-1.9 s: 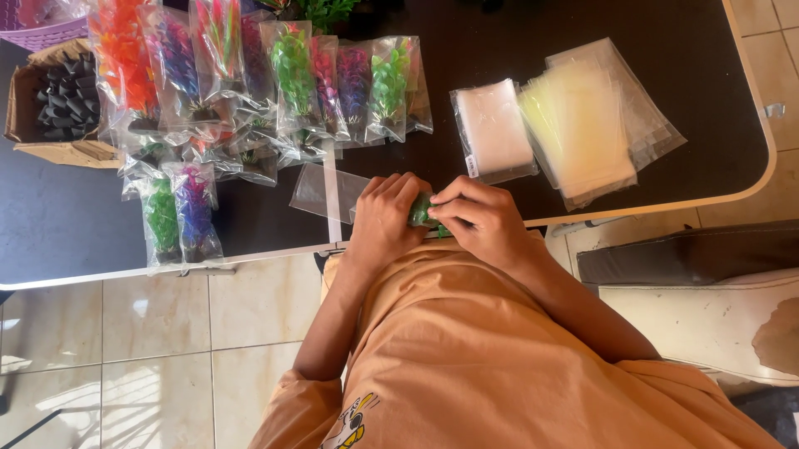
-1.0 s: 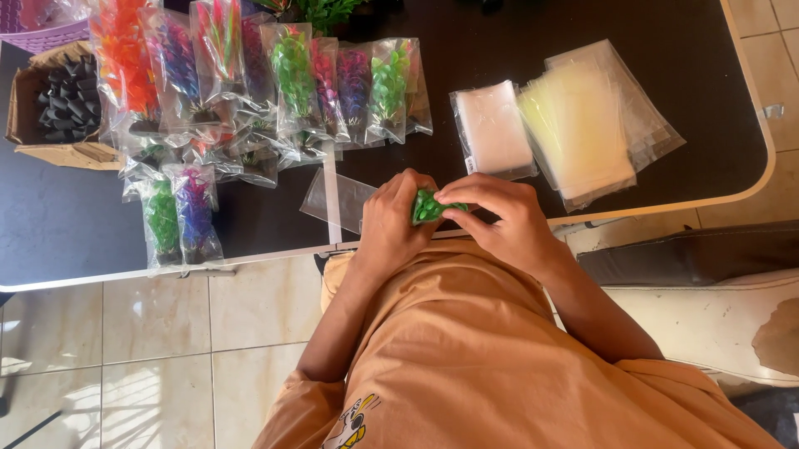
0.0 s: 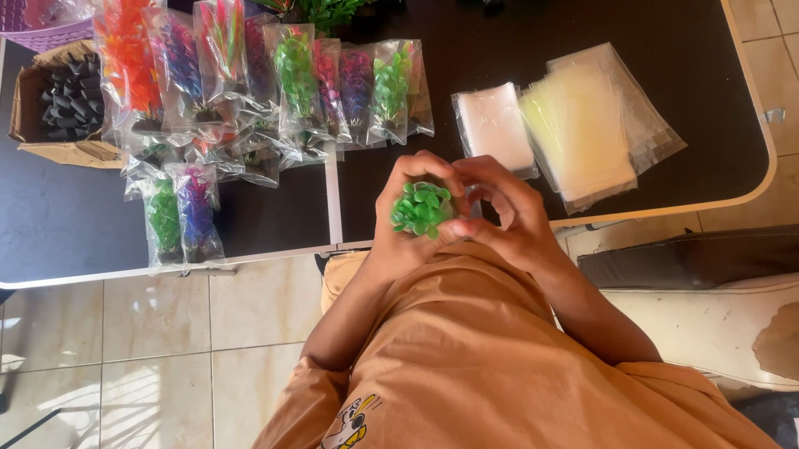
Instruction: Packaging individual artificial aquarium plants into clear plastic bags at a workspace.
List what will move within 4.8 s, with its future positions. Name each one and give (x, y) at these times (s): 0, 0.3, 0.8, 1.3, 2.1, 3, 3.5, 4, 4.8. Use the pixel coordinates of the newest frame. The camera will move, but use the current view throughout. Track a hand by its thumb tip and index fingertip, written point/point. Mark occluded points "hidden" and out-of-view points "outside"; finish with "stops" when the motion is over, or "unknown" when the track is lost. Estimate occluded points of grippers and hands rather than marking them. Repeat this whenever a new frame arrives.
small green plastic plant: (421, 208) (441, 193) (461, 113) (419, 55) (416, 99) (418, 118) (426, 115) (424, 115) (421, 108)
clear plastic bag: (431, 212) (447, 205) (451, 162) (425, 114) (425, 157) (429, 159) (439, 151) (435, 151) (421, 138)
left hand: (471, 223)/(448, 168) (495, 237)/(466, 139) (507, 158)/(501, 55) (398, 55)/(397, 32) (403, 85)/(404, 89) (414, 94)/(414, 97) (418, 96)/(414, 99) (423, 98)/(417, 94) (418, 101)/(421, 97)
right hand: (452, 225)/(452, 167) (442, 253)/(444, 189) (431, 187)/(424, 156) (403, 126)/(397, 84) (442, 82)/(429, 68) (436, 115)/(421, 104) (428, 95)/(436, 95) (432, 101)/(429, 94) (446, 83)/(432, 80)

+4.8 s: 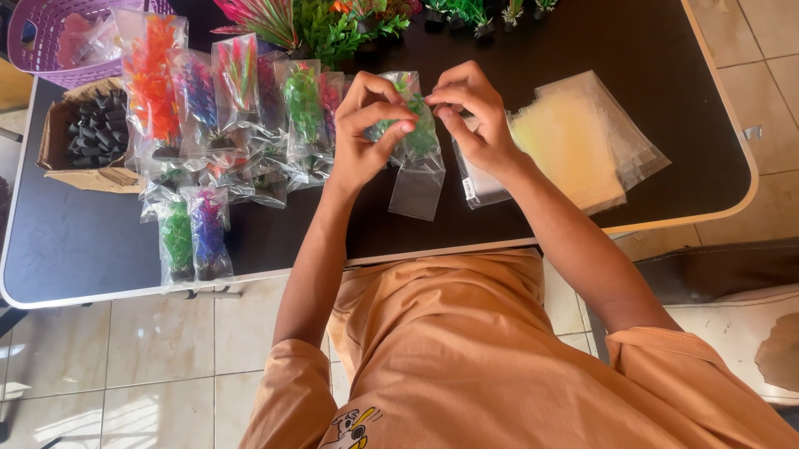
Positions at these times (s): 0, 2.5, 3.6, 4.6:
small green plastic plant: (418, 128) (486, 75) (415, 174) (428, 139)
clear plastic bag: (419, 156) (481, 45) (410, 139) (424, 99)
left hand: (415, 122)/(418, 119) (382, 112)/(380, 68) (404, 132)/(387, 131) (413, 117)/(401, 84)
right hand: (441, 106)/(428, 104) outside/(495, 3) (432, 116)/(420, 83) (436, 106)/(439, 76)

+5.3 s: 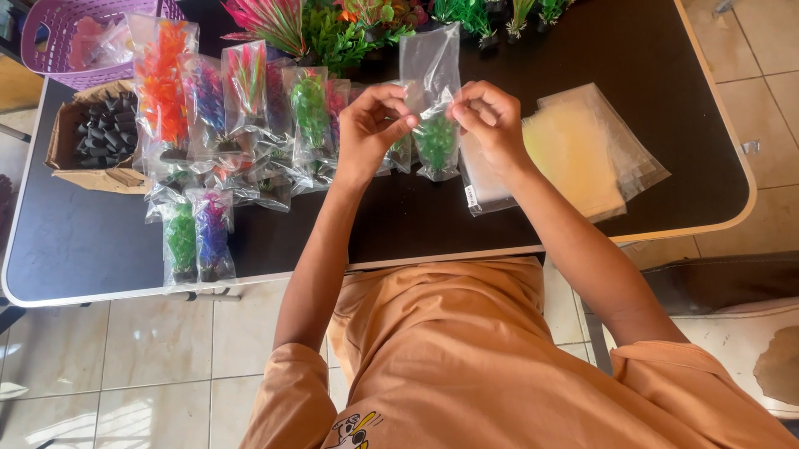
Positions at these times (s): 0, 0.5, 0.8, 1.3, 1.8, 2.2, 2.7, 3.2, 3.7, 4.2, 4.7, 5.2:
small green plastic plant: (434, 143) (434, 144) (436, 143) (436, 143) (435, 141) (434, 141) (433, 141) (429, 140) (442, 142) (435, 130) stops
clear plastic bag: (432, 104) (433, 107) (434, 103) (435, 103) (433, 107) (434, 102) (432, 109) (430, 134) (442, 136) (434, 128) (437, 120) (436, 122)
left hand: (421, 121)/(408, 94) (413, 114)/(398, 85) (415, 116)/(403, 88) (416, 112)/(395, 111) (414, 111)/(419, 112) (410, 111)/(418, 106) (396, 107)/(412, 114) (403, 108)/(416, 105) (431, 126)/(427, 94) (424, 118)/(423, 101) (450, 144)/(429, 99) (445, 144)/(427, 100)
right hand: (453, 109)/(453, 107) (452, 110)/(455, 109) (453, 108)/(457, 108) (455, 107)/(460, 104) (466, 105)/(450, 108) (454, 108)/(449, 106) (452, 107)/(446, 110) (457, 107)/(450, 106) (463, 99)/(456, 97) (465, 100)/(445, 83) (463, 103)/(446, 110) (464, 105)/(448, 117)

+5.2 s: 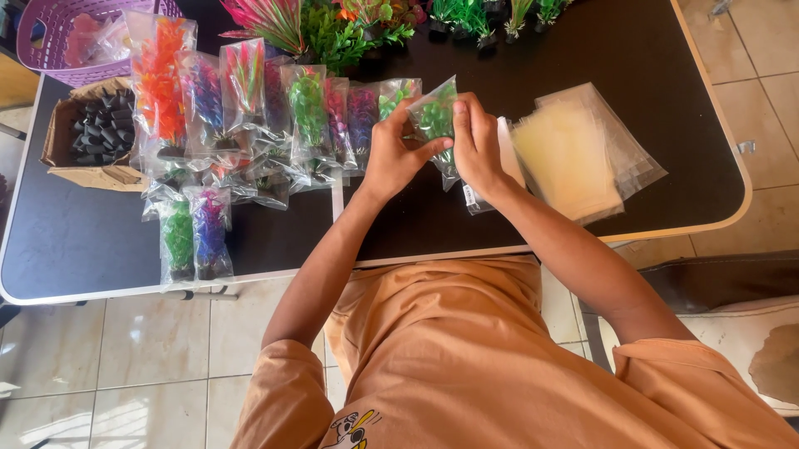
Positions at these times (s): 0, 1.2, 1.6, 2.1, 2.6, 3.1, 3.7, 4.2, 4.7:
small green plastic plant: (437, 125) (372, 81) (359, 104) (366, 110) (361, 107) stops
clear plastic bag: (436, 121) (371, 81) (359, 109) (367, 115) (360, 112) stops
left hand: (445, 143)/(426, 100) (376, 90)/(353, 64) (361, 104)/(336, 55) (360, 101)/(358, 75) (388, 115)/(368, 85) (390, 116)/(369, 88) (443, 150)/(440, 131) (481, 210)/(479, 188) (496, 212)/(507, 178)
right hand: (463, 105)/(447, 117) (453, 101)/(435, 106) (425, 134)/(421, 107) (419, 144)/(414, 117) (417, 144)/(412, 117) (417, 143)/(412, 117) (477, 98)/(460, 84) (477, 93)/(473, 89) (600, 195)/(589, 171)

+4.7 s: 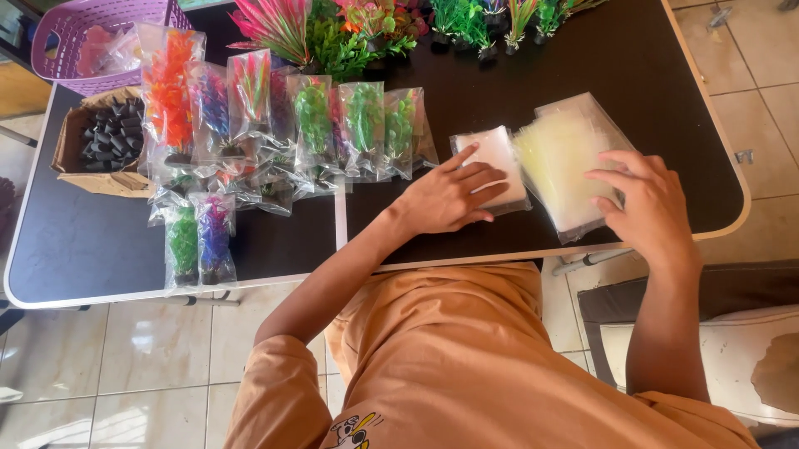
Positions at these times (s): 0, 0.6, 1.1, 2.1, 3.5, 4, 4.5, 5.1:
clear plastic bag: (587, 160) (633, 153) (501, 117) (407, 107) (425, 123) (427, 115) (433, 110) (446, 81)
left hand: (496, 220)/(507, 186) (520, 236)/(545, 192) (507, 204)/(483, 123) (409, 104)/(413, 94) (428, 118)/(414, 111) (422, 119)/(418, 110) (435, 125)/(400, 76) (386, 99)/(388, 87)
right hand: (599, 203)/(588, 180) (622, 158)/(628, 164) (490, 104)/(495, 72) (427, 116)/(425, 112) (444, 115)/(445, 100) (433, 118)/(443, 105) (445, 102)/(447, 105) (498, 64)/(498, 72)

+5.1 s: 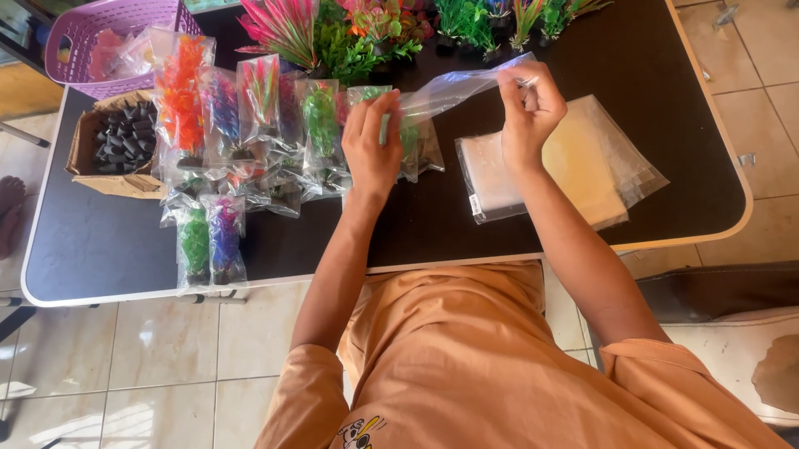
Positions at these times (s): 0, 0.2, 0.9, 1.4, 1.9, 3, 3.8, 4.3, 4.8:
clear plastic bag: (452, 89) (444, 81) (379, 107) (381, 105) stops
leafy green plastic plant with black base: (473, 25) (473, 25) (473, 25) (473, 25) (473, 25) (470, 12) (463, 48) (464, 62) (468, 76)
left hand: (393, 106)/(396, 95) (349, 116)/(376, 95) (391, 133)/(422, 103) (389, 122)/(403, 112) (393, 124)/(407, 114) (394, 124)/(404, 115) (399, 123)/(403, 113) (395, 127)/(410, 117) (429, 132)/(417, 106)
right hand: (503, 72)/(503, 80) (505, 71)/(501, 75) (414, 145)/(418, 144) (442, 129)/(435, 121) (453, 88)/(450, 62) (474, 32)/(489, 25) (449, 100)/(454, 41) (442, 104)/(441, 66) (435, 106)/(449, 79)

